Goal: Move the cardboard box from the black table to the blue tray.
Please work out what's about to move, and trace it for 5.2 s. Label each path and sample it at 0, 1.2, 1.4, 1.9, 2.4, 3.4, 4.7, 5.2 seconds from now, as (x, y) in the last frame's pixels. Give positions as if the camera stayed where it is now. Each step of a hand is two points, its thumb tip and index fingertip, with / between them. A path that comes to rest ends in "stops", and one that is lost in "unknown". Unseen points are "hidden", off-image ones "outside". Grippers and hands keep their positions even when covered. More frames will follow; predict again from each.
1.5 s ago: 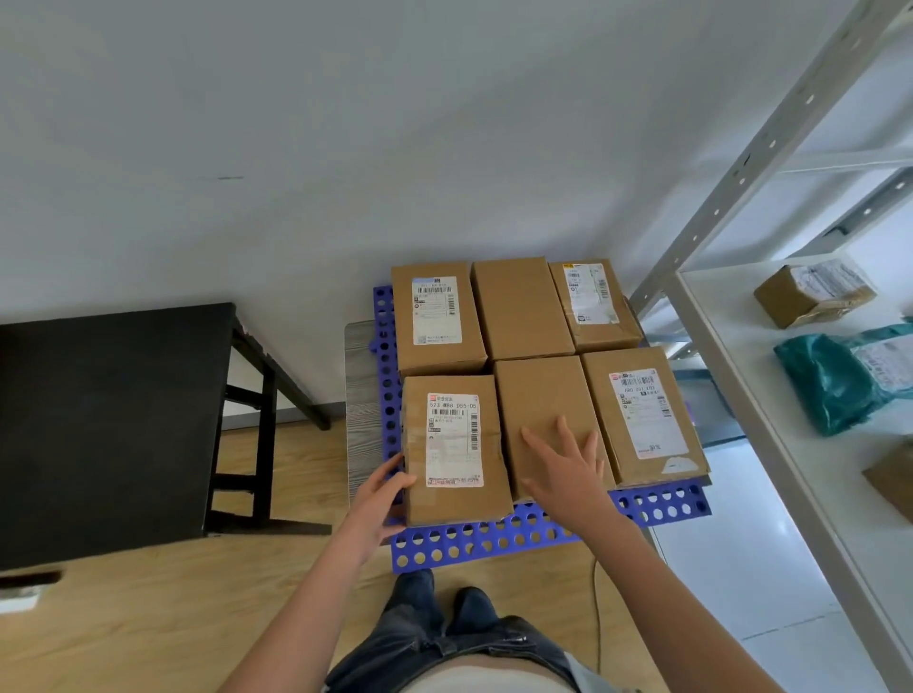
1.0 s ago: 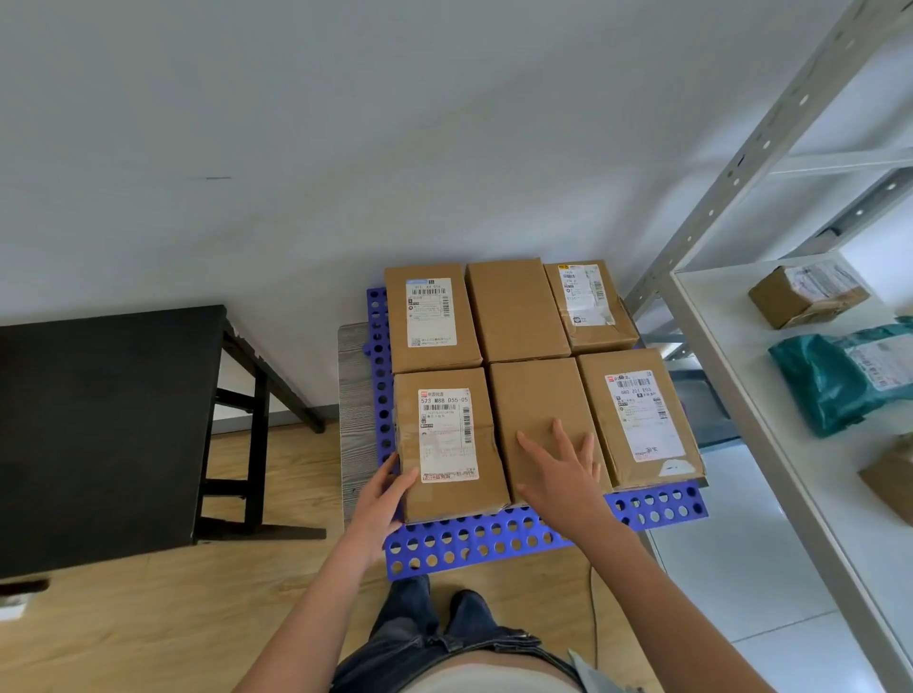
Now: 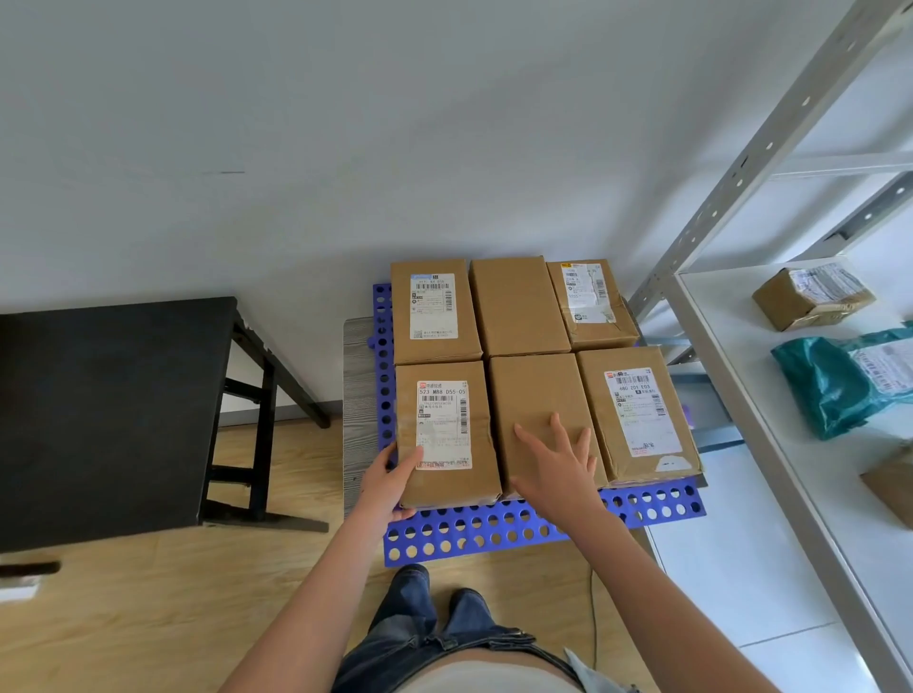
left hand: (420, 452)/(401, 448) (377, 475)/(377, 465) (346, 482)/(350, 474) (143, 521)/(145, 511) outside outside outside outside
right hand: (512, 474)/(518, 421) (496, 449)/(494, 415) (472, 444)/(465, 415) (313, 458)/(300, 440) outside outside outside outside

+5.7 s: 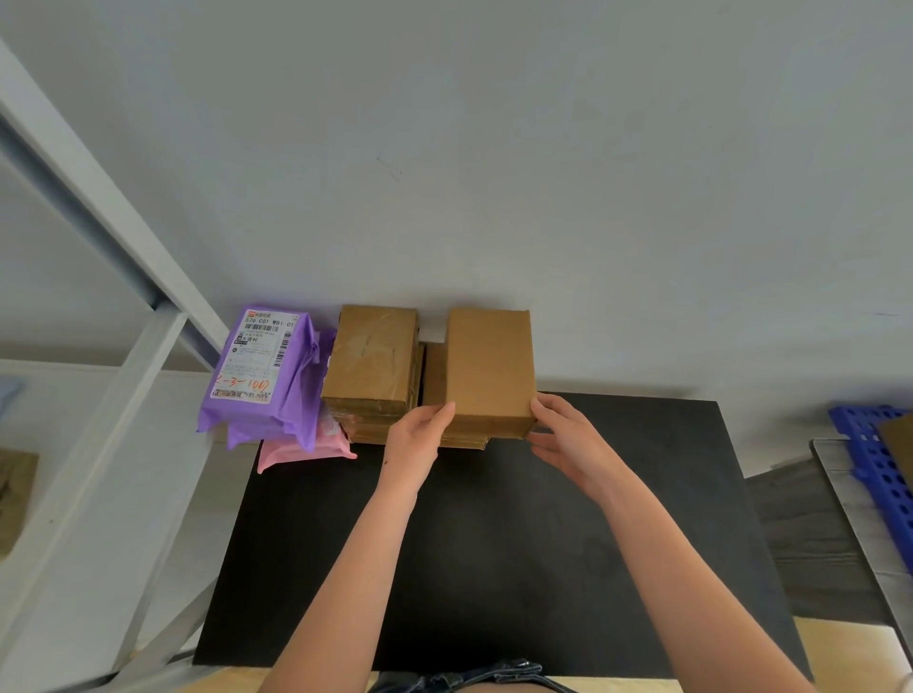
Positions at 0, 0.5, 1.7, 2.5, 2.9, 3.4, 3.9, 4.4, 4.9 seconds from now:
small plain cardboard box: (489, 370) (511, 371) (612, 450) outside outside outside outside outside outside
left hand: (450, 405)/(448, 406) (477, 416)/(461, 381) (557, 469)/(561, 425) outside/(885, 630) outside outside outside outside outside
right hand: (529, 401)/(521, 398) (555, 409)/(550, 405) (644, 517)/(648, 477) outside outside outside outside outside outside

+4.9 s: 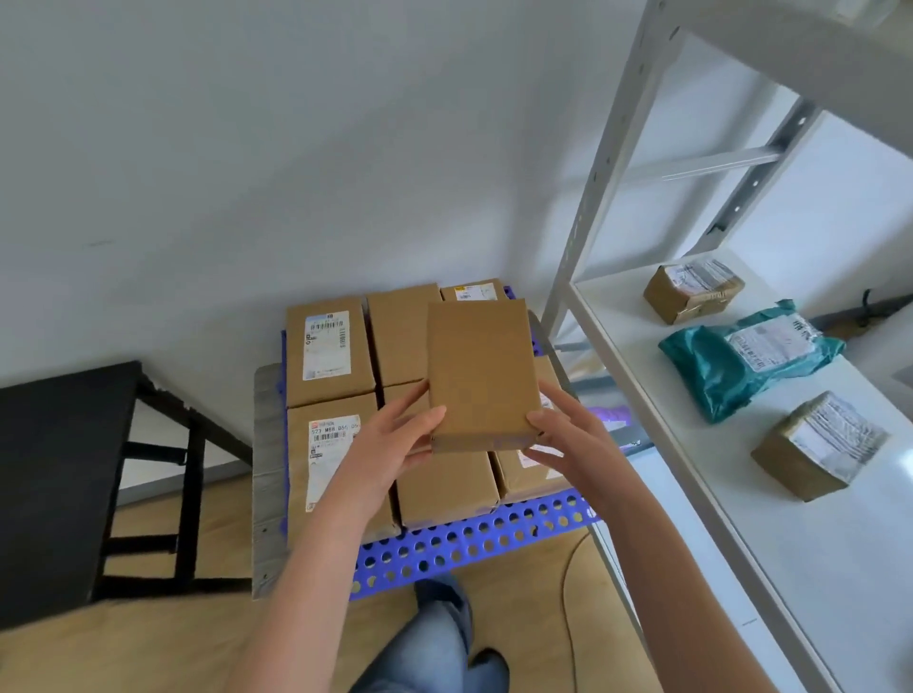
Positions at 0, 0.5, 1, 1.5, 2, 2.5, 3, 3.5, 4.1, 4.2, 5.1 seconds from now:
small plain cardboard box: (482, 373) (473, 310) (459, 295) (458, 309) (458, 309) (458, 308) (458, 308) (458, 308) (458, 308) (458, 308) hidden
left hand: (446, 412)/(432, 381) (445, 324)/(435, 317) (434, 302)/(428, 302) (443, 320)/(428, 318) (442, 319)/(425, 319) (438, 319)/(413, 307) (425, 325)/(421, 310) (351, 421)/(336, 409) (33, 651)/(16, 636) outside outside
right hand: (524, 417)/(523, 378) (507, 331)/(504, 311) (486, 303)/(485, 297) (485, 316)/(485, 311) (484, 316)/(487, 309) (490, 298)/(497, 281) (481, 313)/(470, 282) (427, 380)/(382, 360) (205, 537)/(123, 535) (141, 578)/(53, 578) outside

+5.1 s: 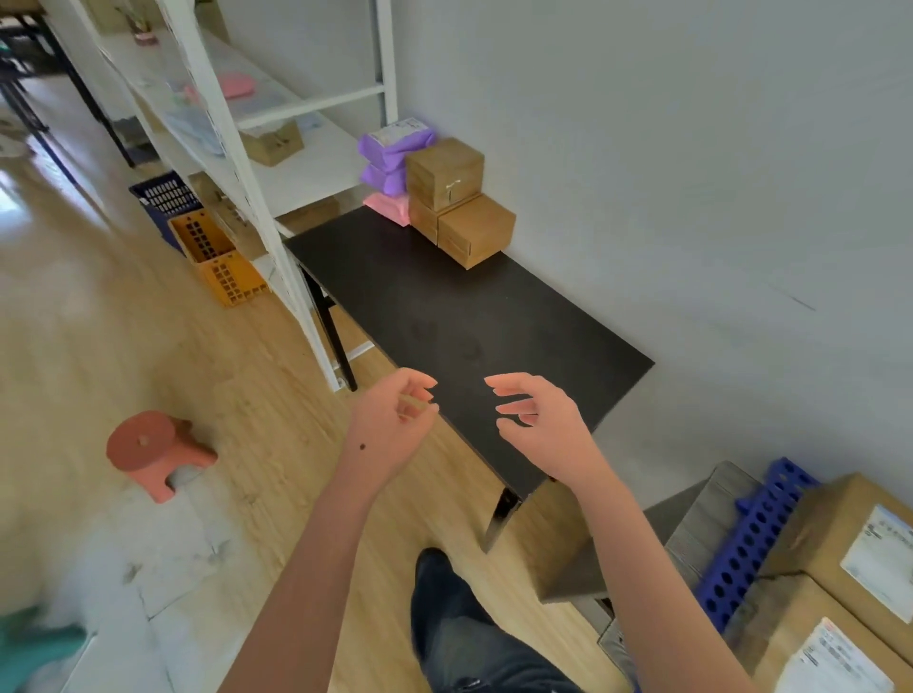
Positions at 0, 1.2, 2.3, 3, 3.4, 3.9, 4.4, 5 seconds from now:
left hand: (435, 403)/(437, 384) (396, 217)/(403, 204) (444, 228)/(439, 219) (442, 234)/(439, 231) (450, 225)/(444, 231) (444, 221)/(445, 217) (439, 207)/(447, 202) (415, 191)/(454, 182)
right hand: (501, 419)/(485, 381) (438, 239)/(440, 213) (451, 237)/(491, 231) (461, 239)/(484, 250) (478, 241)/(486, 261) (478, 244)/(486, 260) (462, 204)/(487, 222) (447, 206)/(485, 210)

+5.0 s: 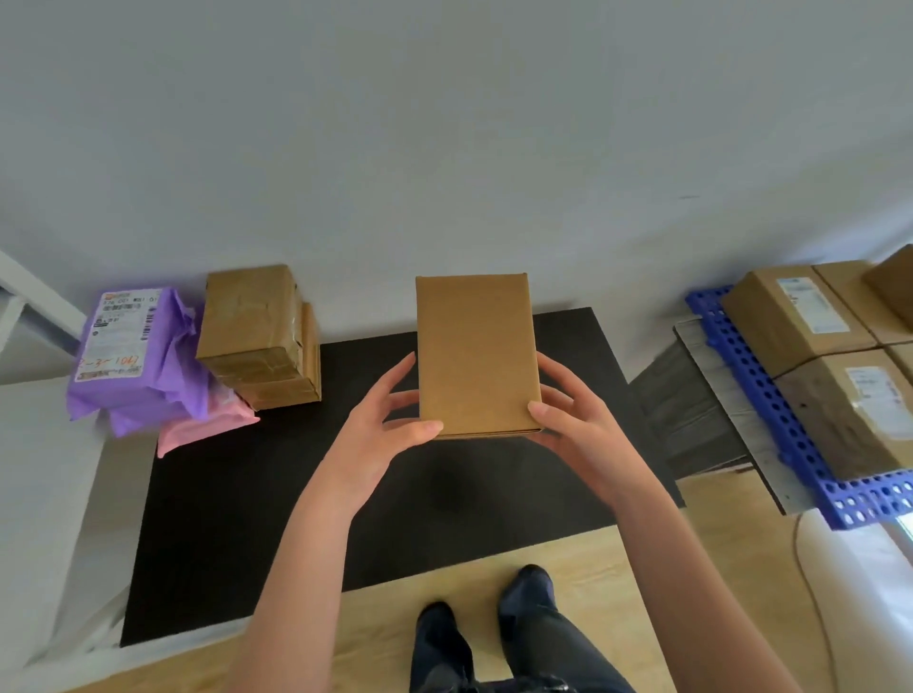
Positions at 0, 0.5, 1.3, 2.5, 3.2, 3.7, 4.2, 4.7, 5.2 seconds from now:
small plain cardboard box: (478, 354) (652, 393) outside outside outside outside stops
left hand: (447, 424)/(421, 354) (627, 455)/(598, 383) outside outside outside outside outside outside outside
right hand: (521, 404)/(521, 355) (704, 455)/(697, 404) outside outside outside outside outside outside outside

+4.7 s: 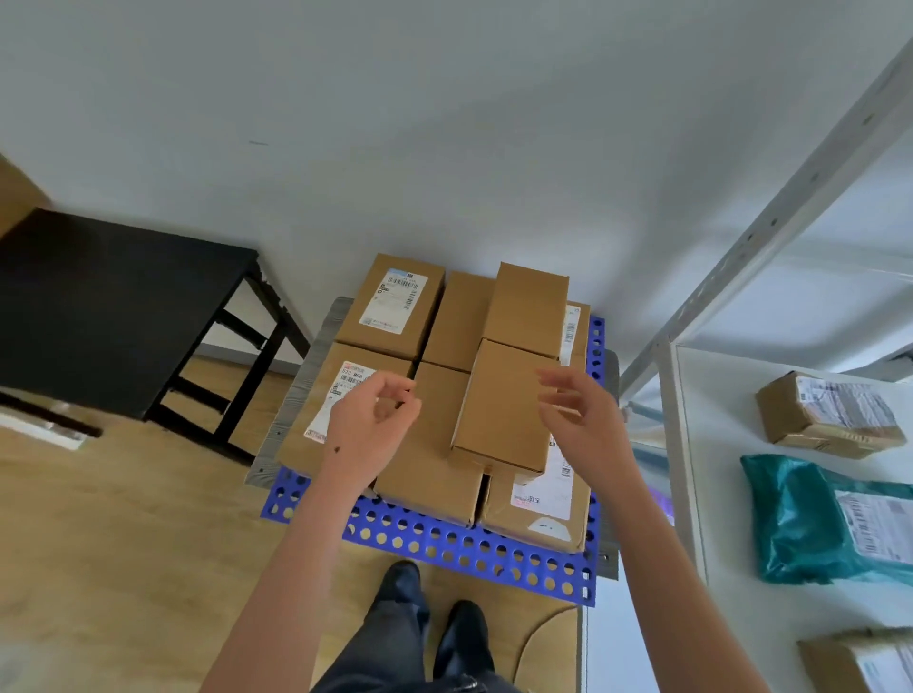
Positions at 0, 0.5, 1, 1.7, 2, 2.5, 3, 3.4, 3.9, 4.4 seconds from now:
left hand: (416, 398)/(418, 387) (246, 442)/(246, 413) outside outside outside outside outside outside outside outside
right hand: (542, 404)/(536, 371) (381, 414)/(348, 383) (97, 424)/(41, 405) outside outside outside outside outside outside outside

